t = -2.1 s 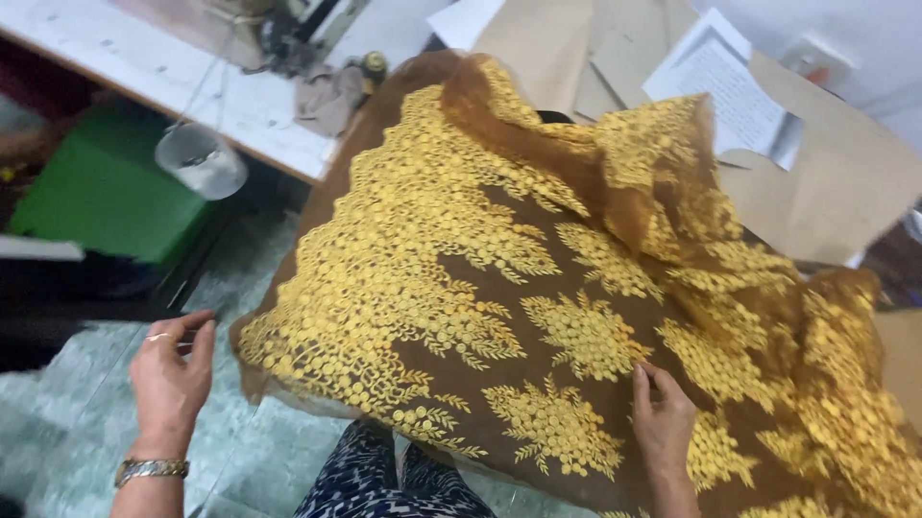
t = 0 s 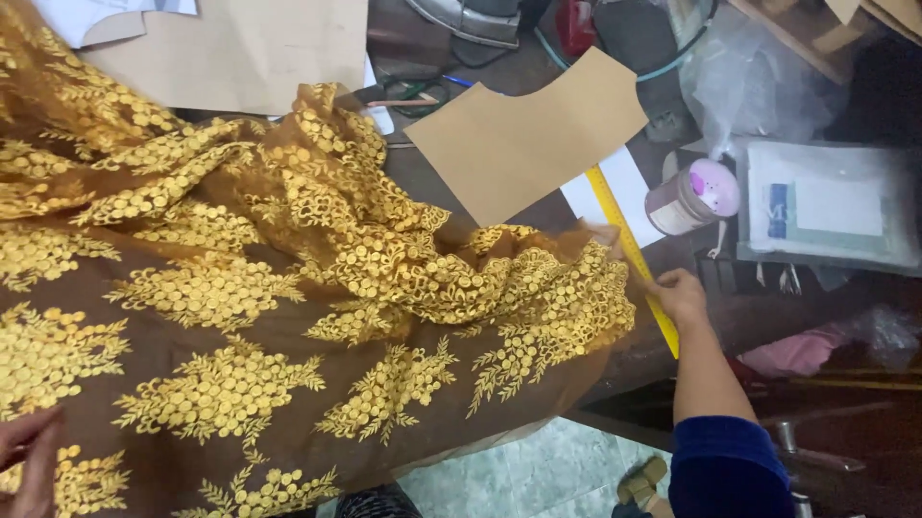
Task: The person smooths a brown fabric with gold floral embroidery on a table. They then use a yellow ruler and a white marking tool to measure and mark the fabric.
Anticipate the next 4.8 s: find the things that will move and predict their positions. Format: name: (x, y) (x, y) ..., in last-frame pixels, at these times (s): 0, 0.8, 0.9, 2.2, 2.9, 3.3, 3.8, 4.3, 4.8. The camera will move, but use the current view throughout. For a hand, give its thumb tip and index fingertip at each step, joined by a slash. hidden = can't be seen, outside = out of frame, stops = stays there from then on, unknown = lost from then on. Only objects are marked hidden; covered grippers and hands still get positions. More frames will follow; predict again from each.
yellow ruler: (631, 256) (682, 218) (685, 187) (383, 255) (387, 266) stops
tin can with purple perforated lid: (691, 199) (691, 199) (691, 199) (689, 172) (553, 255) stops
white tailor's chalk: hidden hidden hidden hidden (552, 252) (541, 253) (526, 254) (510, 255) (511, 255)
left hand: (52, 425)/(61, 403) (206, 367)/(217, 346) (346, 336)/(358, 313) (392, 289)/(365, 279) (464, 270)/(460, 258) (526, 252)/(528, 247) (539, 258)/(537, 251) (507, 251)/(497, 245) (512, 257)/(505, 246)
right hand: (641, 281)/(658, 285) (708, 293)/(707, 310) (731, 277)/(697, 295) (672, 184)/(724, 126) (575, 240)/(570, 223) (552, 259)/(541, 246) (555, 247)/(560, 240) (541, 279)/(538, 271) (559, 263)/(550, 256)

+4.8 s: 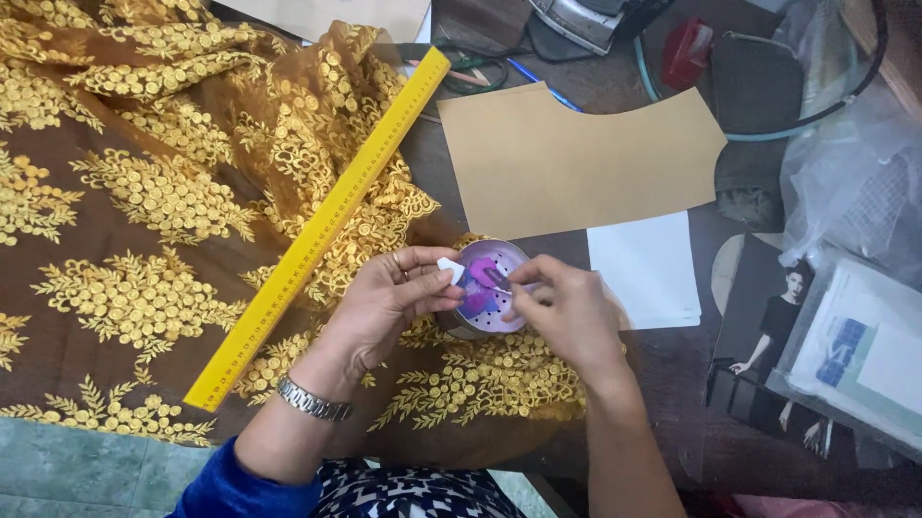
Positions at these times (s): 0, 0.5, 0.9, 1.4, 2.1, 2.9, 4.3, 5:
white tailor's chalk: (451, 270) (466, 279) (473, 285) (477, 290) (475, 291) (477, 299) (478, 307) (481, 316)
razor blade: (498, 279) (496, 288) (482, 313) (483, 314) (483, 311) (486, 319) (487, 324) (501, 309)
left hand: (452, 274)/(458, 259) (470, 280)/(471, 271) (476, 286)/(484, 279) (479, 291)/(488, 283) (481, 291)/(487, 285) (487, 300)/(494, 292) (484, 310)/(492, 301) (478, 322)/(492, 312)
right hand: (510, 303)/(507, 290) (506, 297)/(500, 290) (485, 311)/(480, 314) (486, 312)/(487, 317) (488, 309)/(487, 311) (492, 317)/(490, 319) (493, 321)/(490, 324) (510, 304)/(504, 306)

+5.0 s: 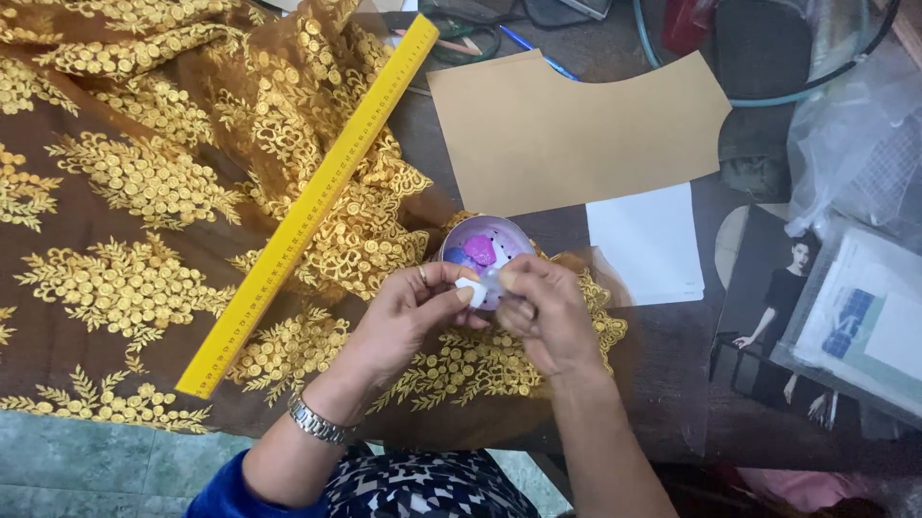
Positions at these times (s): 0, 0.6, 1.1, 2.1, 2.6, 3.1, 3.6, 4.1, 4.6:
white tailor's chalk: (471, 291) (466, 280) (467, 282) (473, 287) (473, 263) (476, 263) (480, 257) (474, 260) (475, 263)
razor blade: (493, 283) (479, 293) (479, 300) (507, 268) (515, 246) (507, 244) (500, 245) (493, 252) (491, 256)
left hand: (468, 297)/(483, 286) (473, 282)/(482, 275) (470, 284)/(482, 275) (475, 291)/(483, 281) (480, 274)/(484, 251) (487, 278)/(490, 247) (479, 259)/(481, 251) (474, 259)/(477, 256) (473, 263)/(474, 259)
right hand: (502, 278)/(495, 281) (485, 290)/(482, 292) (483, 298)/(480, 299) (519, 267)/(511, 268) (521, 250)/(521, 240) (516, 246)/(508, 243) (499, 262)/(504, 247) (494, 264)/(497, 253) (492, 269)/(495, 258)

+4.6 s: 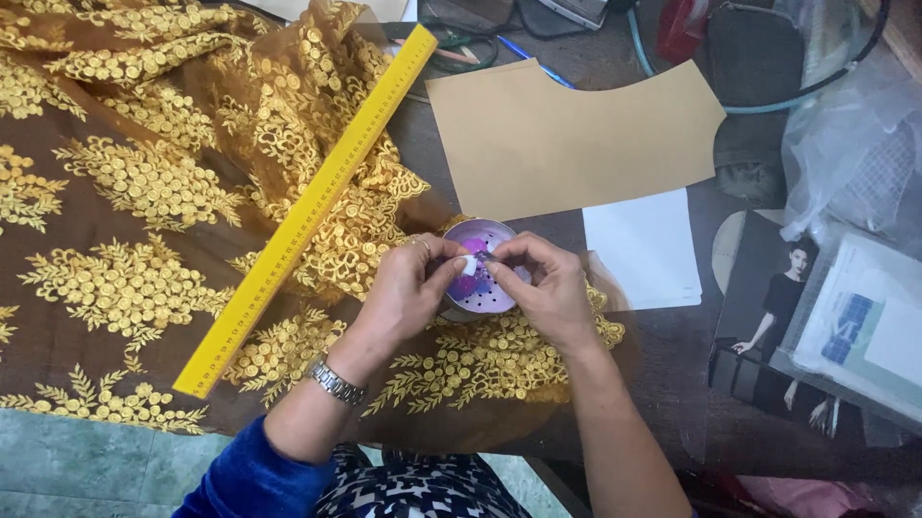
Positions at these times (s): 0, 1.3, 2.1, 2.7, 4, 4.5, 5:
razor blade: (484, 258) (475, 277) (480, 256) (480, 256) (473, 269) (475, 272) (478, 257)
right hand: (485, 270)/(488, 259) (480, 287)/(478, 279) (487, 270)/(485, 264) (485, 271)/(485, 263) (478, 279)/(480, 270) (482, 283)/(480, 275) (484, 268)/(484, 260)

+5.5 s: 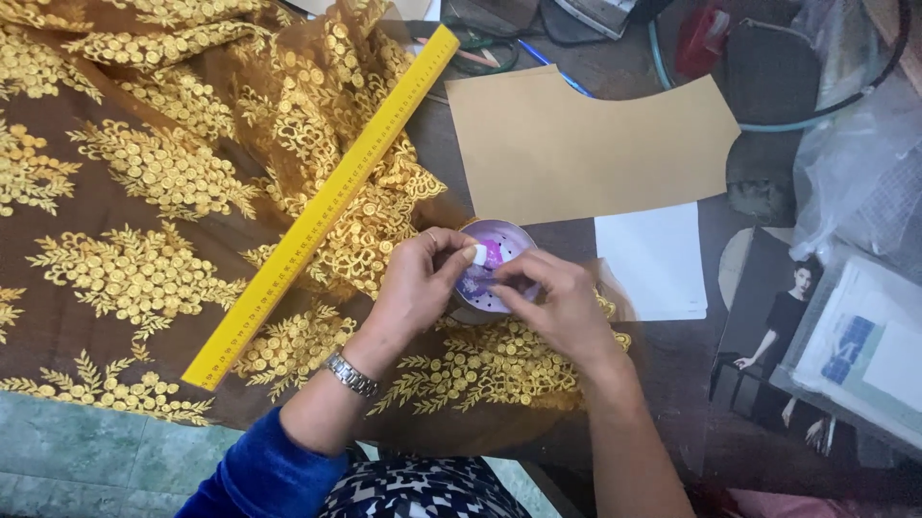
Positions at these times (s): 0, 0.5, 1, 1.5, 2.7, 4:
yellow ruler: (321, 206) (321, 206) (324, 213) (123, 193) outside outside
white tailor's chalk: (478, 255) (450, 265) (373, 239) (104, 208) outside outside
left hand: (476, 257)/(480, 255) (415, 266)/(401, 247) (258, 260)/(270, 266) outside/(17, 325) outside outside
right hand: (498, 292)/(491, 278) (451, 271)/(450, 260) (365, 253)/(371, 224) (95, 215)/(112, 205) outside outside

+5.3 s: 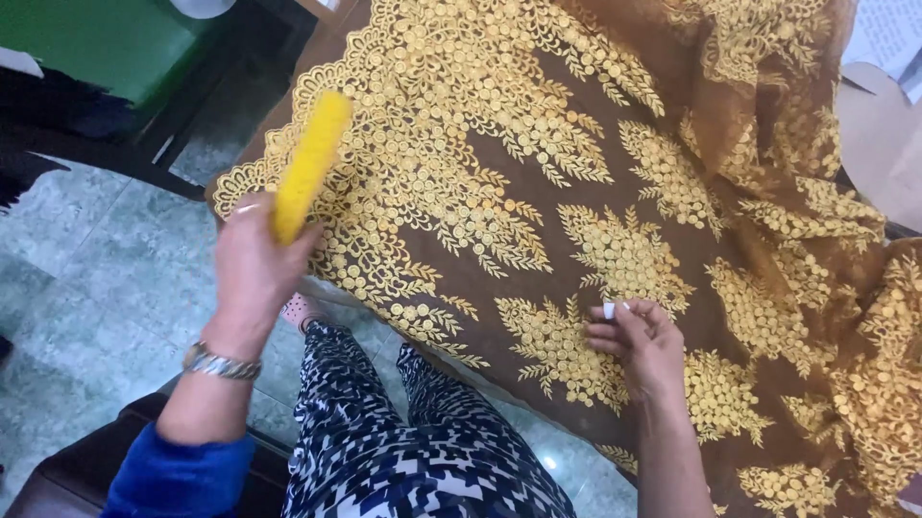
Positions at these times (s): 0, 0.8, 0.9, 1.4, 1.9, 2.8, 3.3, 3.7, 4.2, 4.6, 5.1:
yellow ruler: (277, 252) (352, 182) (425, 158) (487, 161) (483, 161) (392, 230) (389, 243) (284, 283) (184, 333) (211, 371) (199, 385)
white tailor's chalk: (612, 309) (587, 259) (619, 257) (621, 261) (620, 262) (730, 299) (639, 307) (569, 245) (439, 211) (383, 201) (353, 207)
left hand: (329, 231)/(291, 218) (540, 315)/(552, 247) (539, 273)/(544, 230) (480, 271)/(458, 212) (433, 266)/(403, 207) (406, 215)/(409, 223) (446, 258)/(402, 236) (323, 279)/(283, 272) (216, 326)/(189, 325) (265, 366)/(243, 354) (300, 286)/(297, 292)
right hand: (619, 304)/(619, 302) (585, 261)/(581, 261) (622, 254)/(621, 253) (624, 260)/(624, 263) (624, 260)/(623, 263) (758, 294)/(746, 295) (645, 305)/(648, 302) (575, 239)/(577, 237) (439, 210)/(441, 205) (382, 202)/(381, 199) (351, 212)/(347, 206)

